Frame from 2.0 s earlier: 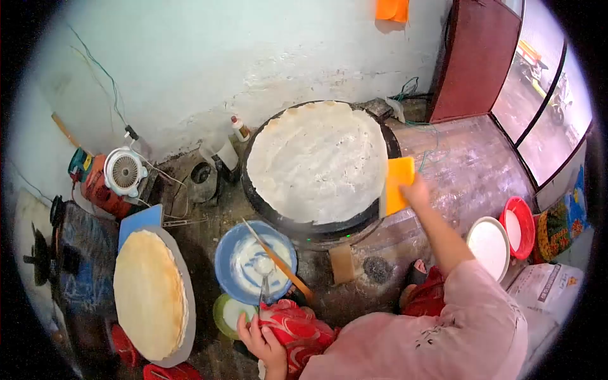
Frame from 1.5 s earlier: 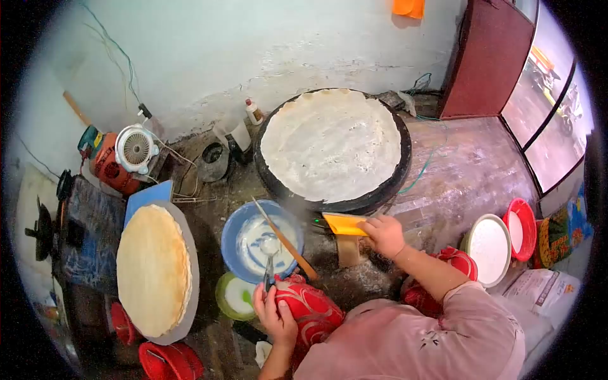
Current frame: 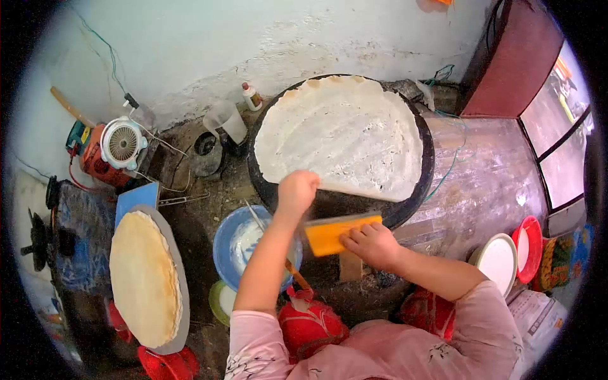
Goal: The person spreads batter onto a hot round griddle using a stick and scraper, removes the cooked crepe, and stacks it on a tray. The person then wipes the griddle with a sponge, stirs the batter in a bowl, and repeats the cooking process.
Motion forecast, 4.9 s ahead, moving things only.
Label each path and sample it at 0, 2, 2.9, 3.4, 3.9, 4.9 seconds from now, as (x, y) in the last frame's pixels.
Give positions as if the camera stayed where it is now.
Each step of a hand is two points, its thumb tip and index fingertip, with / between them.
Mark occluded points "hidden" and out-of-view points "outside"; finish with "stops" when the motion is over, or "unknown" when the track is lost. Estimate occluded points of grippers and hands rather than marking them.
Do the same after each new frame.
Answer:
orange plastic scraper: (340, 235) (401, 287) (419, 297) (420, 298) (418, 292) (414, 290)
large thin round crepe: (338, 139) (331, 163) (374, 171) (361, 159) (353, 159) (351, 158)
left hand: (315, 183)/(315, 182) (253, 184)/(249, 186) (430, 196)/(429, 188) (389, 193)/(375, 168) (292, 168)/(285, 171) (304, 172)/(289, 158)
right hand: (357, 245)/(347, 234) (422, 299)/(422, 282) (433, 311)/(435, 296) (435, 310)/(435, 295) (432, 308)/(432, 292) (429, 306)/(431, 289)

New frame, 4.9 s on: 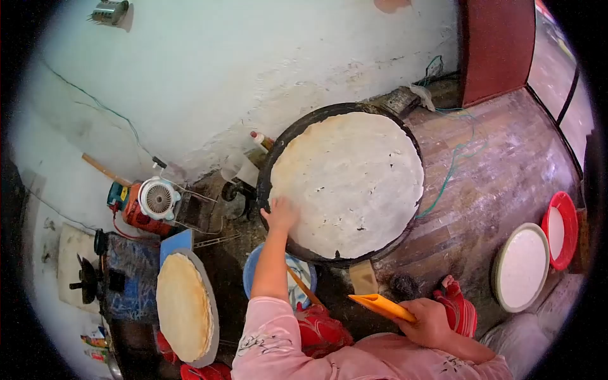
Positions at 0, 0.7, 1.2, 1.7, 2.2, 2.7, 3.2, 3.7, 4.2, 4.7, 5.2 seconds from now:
orange plastic scraper: (381, 307) (387, 304) (413, 301) (394, 313) (402, 275) (188, 285) (232, 333) (291, 276) (274, 282) (204, 301) (195, 307)
large thin round crepe: (346, 184) (346, 186) (344, 187) (338, 200) (314, 227) (160, 242) (189, 309) stops
left hand: (298, 207)/(285, 197) (313, 212)/(312, 208) (324, 274)/(327, 241) (306, 267)/(305, 266) (243, 260)/(242, 258) (96, 274)/(95, 268) (191, 362)/(186, 357) (186, 363)/(183, 356) (197, 334)/(185, 329) (193, 339)/(180, 334) (254, 357)/(245, 350)
right hand: (398, 323)/(400, 306) (403, 320)/(406, 304) (436, 312)/(433, 292) (405, 283)/(419, 256) (410, 237)/(407, 221) (156, 237)/(153, 228) (208, 312)/(193, 298) (279, 261)/(279, 264) (268, 270)/(276, 287) (206, 299)/(206, 296) (257, 292)/(256, 281)

